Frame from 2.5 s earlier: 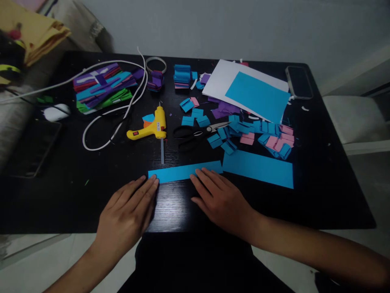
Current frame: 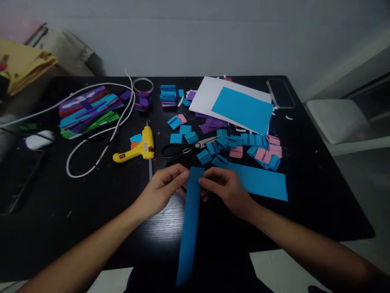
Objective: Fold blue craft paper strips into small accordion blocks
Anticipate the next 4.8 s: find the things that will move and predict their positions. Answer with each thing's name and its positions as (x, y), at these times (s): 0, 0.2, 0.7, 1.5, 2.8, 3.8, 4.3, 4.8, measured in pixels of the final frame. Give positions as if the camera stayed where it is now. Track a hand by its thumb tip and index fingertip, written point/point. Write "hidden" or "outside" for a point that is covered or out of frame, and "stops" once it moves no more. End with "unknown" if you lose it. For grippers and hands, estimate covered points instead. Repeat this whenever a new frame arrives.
long blue paper strip: (190, 221) (185, 215) (174, 213) (171, 224) (167, 221) (167, 223) (168, 224) (171, 213)
left hand: (193, 172)/(192, 184) (197, 176)/(194, 184) (201, 183)/(198, 190) (201, 194)/(199, 199) (196, 184)/(193, 199) (196, 185)/(194, 193) (198, 184)/(194, 191) (197, 183)/(196, 189)
right hand: (197, 182)/(200, 184) (196, 185)/(200, 182) (198, 184)/(199, 178) (199, 186)/(202, 186) (200, 184)/(200, 187) (197, 192)/(198, 191) (197, 190)/(197, 190) (201, 181)/(202, 183)

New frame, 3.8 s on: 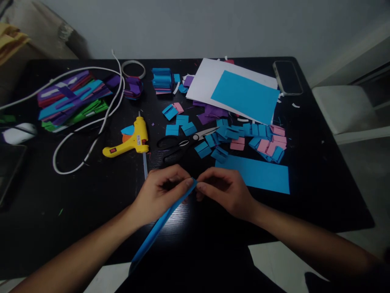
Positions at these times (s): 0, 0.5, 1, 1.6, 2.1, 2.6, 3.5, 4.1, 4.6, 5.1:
long blue paper strip: (162, 222) (163, 222) (167, 211) (165, 210) (172, 199) (172, 206) (176, 195) (183, 190) (190, 182) (195, 174)
right hand: (195, 188)/(196, 187) (195, 186)/(195, 186) (199, 176)/(200, 178) (200, 175)/(201, 178) (201, 170)/(202, 173) (197, 179)/(199, 179) (206, 165)/(208, 167) (197, 179)/(199, 183) (198, 175)/(199, 178) (200, 172)/(202, 176)

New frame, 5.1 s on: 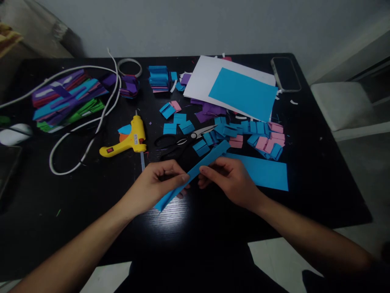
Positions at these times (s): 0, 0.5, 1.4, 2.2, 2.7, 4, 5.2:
long blue paper strip: (193, 173) (196, 170) (199, 169) (210, 157) (212, 159) (228, 150) (217, 201)
left hand: (190, 175)/(187, 183) (189, 175)/(187, 181) (190, 175)/(190, 181) (188, 173)/(185, 176) (190, 173)/(188, 176) (183, 167)/(181, 166) (185, 172)/(184, 172)
right hand: (197, 170)/(200, 175) (198, 167)/(202, 173) (193, 176)/(193, 182) (202, 165)/(202, 171) (197, 171)/(197, 175) (206, 159)/(206, 164) (192, 187)/(192, 189)

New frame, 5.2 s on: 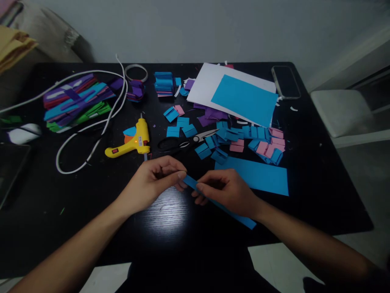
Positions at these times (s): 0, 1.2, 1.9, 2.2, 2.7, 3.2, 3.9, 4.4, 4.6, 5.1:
long blue paper strip: (218, 203) (212, 203) (198, 188) (196, 185) (190, 181) (183, 177) (179, 175) (170, 168) (165, 167) (167, 165)
left hand: (188, 174)/(187, 174) (191, 172)/(187, 183) (179, 164)/(177, 169) (190, 174)/(186, 178) (187, 172)/(185, 174) (185, 170)/(183, 174) (186, 174)/(185, 179) (189, 175)/(188, 181) (187, 174)/(186, 178) (141, 138)/(139, 145)
right hand: (194, 189)/(194, 191) (196, 178)/(192, 184) (192, 185)/(191, 190) stops

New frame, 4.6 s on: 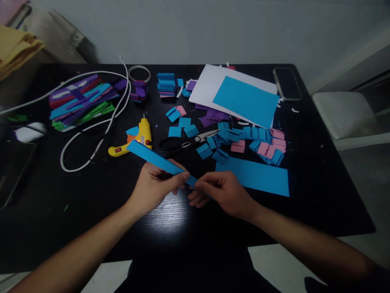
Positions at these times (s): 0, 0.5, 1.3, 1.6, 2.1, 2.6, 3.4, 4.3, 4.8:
long blue paper strip: (167, 166) (169, 164) (185, 172) (191, 182) (193, 189) (192, 190) (204, 189) (199, 175) (189, 202)
left hand: (188, 173)/(188, 178) (144, 137)/(142, 144) (193, 174)/(191, 165) (197, 177)/(185, 165) (197, 176)/(192, 176) (194, 174)/(187, 179) (197, 205)/(202, 207) (196, 180)/(191, 188) (192, 184)/(202, 178)
right hand: (194, 184)/(190, 191) (195, 184)/(192, 191) (193, 187)/(188, 177) (191, 193)/(191, 173) (192, 189)/(196, 185) (189, 205)/(189, 190) (208, 167)/(211, 142) (204, 171)/(203, 179) (190, 191)/(194, 198)

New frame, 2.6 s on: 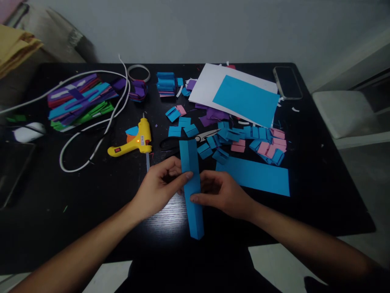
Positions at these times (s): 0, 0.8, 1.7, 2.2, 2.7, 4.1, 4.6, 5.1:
long blue paper strip: (193, 190) (204, 190) (199, 175) (189, 203) (203, 193) (204, 193) (205, 191) (204, 189)
left hand: (194, 174)/(187, 179) (198, 205)/(203, 207) (196, 180)/(191, 188) (193, 184)/(202, 178) (191, 180)/(199, 172) (188, 183)/(196, 174) (188, 183)/(194, 174) (188, 180)/(191, 179)
right hand: (190, 205)/(190, 190) (208, 167)/(211, 142) (205, 171)/(203, 179) (190, 191)/(195, 198) (197, 179)/(198, 179) (199, 180)/(197, 179) (200, 179)/(198, 177) (199, 180)/(200, 179)

